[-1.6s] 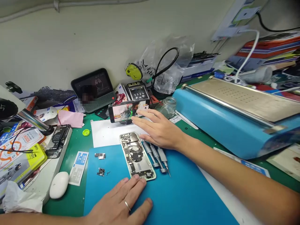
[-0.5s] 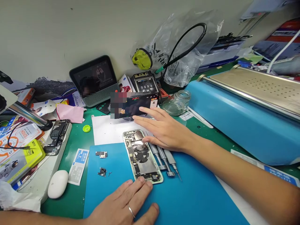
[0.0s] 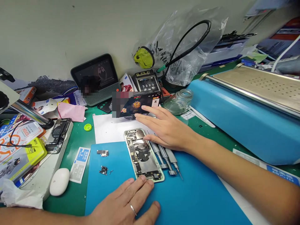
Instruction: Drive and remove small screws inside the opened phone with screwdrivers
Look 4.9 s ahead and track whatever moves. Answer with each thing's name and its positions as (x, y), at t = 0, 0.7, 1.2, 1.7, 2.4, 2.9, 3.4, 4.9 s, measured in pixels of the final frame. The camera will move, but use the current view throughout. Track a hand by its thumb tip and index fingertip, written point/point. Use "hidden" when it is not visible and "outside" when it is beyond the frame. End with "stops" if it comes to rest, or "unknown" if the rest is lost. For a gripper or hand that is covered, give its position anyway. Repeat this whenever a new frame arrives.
right hand: (141, 137)/(134, 118) (141, 135)/(134, 117) (142, 135)/(134, 117) (142, 134)/(137, 119) (142, 133)/(140, 119) (147, 129)/(146, 117) (151, 125)/(151, 116) (142, 140)/(136, 124)

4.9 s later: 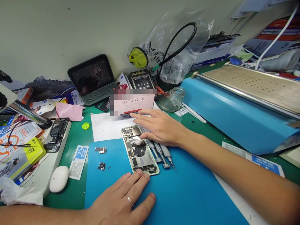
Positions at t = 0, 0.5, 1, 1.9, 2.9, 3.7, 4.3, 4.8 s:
right hand: (138, 137)/(132, 122) (138, 135)/(132, 120) (138, 135)/(132, 119) (139, 131)/(134, 114) (145, 124)/(143, 113) (144, 127)/(140, 115) (147, 124)/(143, 115) (142, 134)/(137, 122)

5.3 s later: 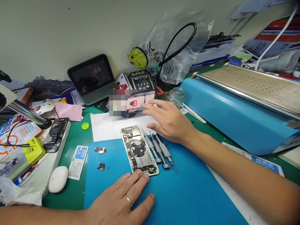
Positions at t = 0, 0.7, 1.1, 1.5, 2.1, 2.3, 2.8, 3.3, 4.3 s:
right hand: (145, 127)/(142, 114) (151, 117)/(145, 115) (141, 128)/(137, 122) (138, 130)/(135, 121) (151, 117)/(149, 112) (150, 118)/(148, 112) (149, 118)/(146, 112) (150, 117)/(148, 114) (151, 114)/(150, 118)

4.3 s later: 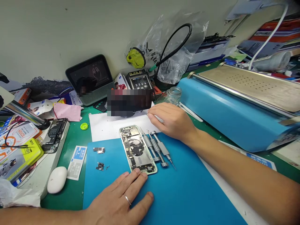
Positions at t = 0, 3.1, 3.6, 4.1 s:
left hand: outside/(152, 193) (145, 223)/(159, 194) (144, 224)/(157, 192) outside/(155, 195)

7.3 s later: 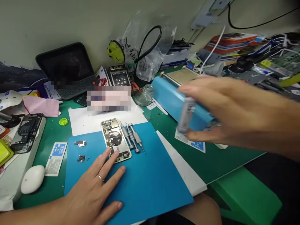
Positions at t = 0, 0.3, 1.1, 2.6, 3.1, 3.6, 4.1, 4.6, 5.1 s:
dark smartphone with green patterned wallpaper: (187, 115) (141, 113) (141, 110) (146, 113) stops
left hand: (116, 197)/(127, 168) (116, 199)/(126, 169) (119, 203)/(127, 171) (117, 200)/(127, 169) unknown
right hand: (170, 125)/(164, 96) (136, 120)/(124, 96) (133, 117)/(123, 97) (152, 111)/(151, 104) (167, 112)/(164, 119) (164, 110)/(157, 115) (152, 116)/(142, 110) (150, 119)/(141, 109) (156, 126)/(139, 107)

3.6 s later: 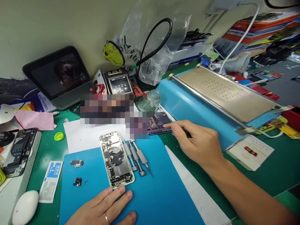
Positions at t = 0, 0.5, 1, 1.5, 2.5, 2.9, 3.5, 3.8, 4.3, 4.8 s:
right hand: (173, 125)/(164, 129) (158, 131)/(146, 123) (156, 137)/(144, 124) (164, 150)/(143, 121) (184, 129)/(166, 101) (190, 130)/(171, 98) (189, 130)/(167, 99) (193, 130)/(168, 99) (172, 164)/(136, 130) (203, 133)/(163, 106)

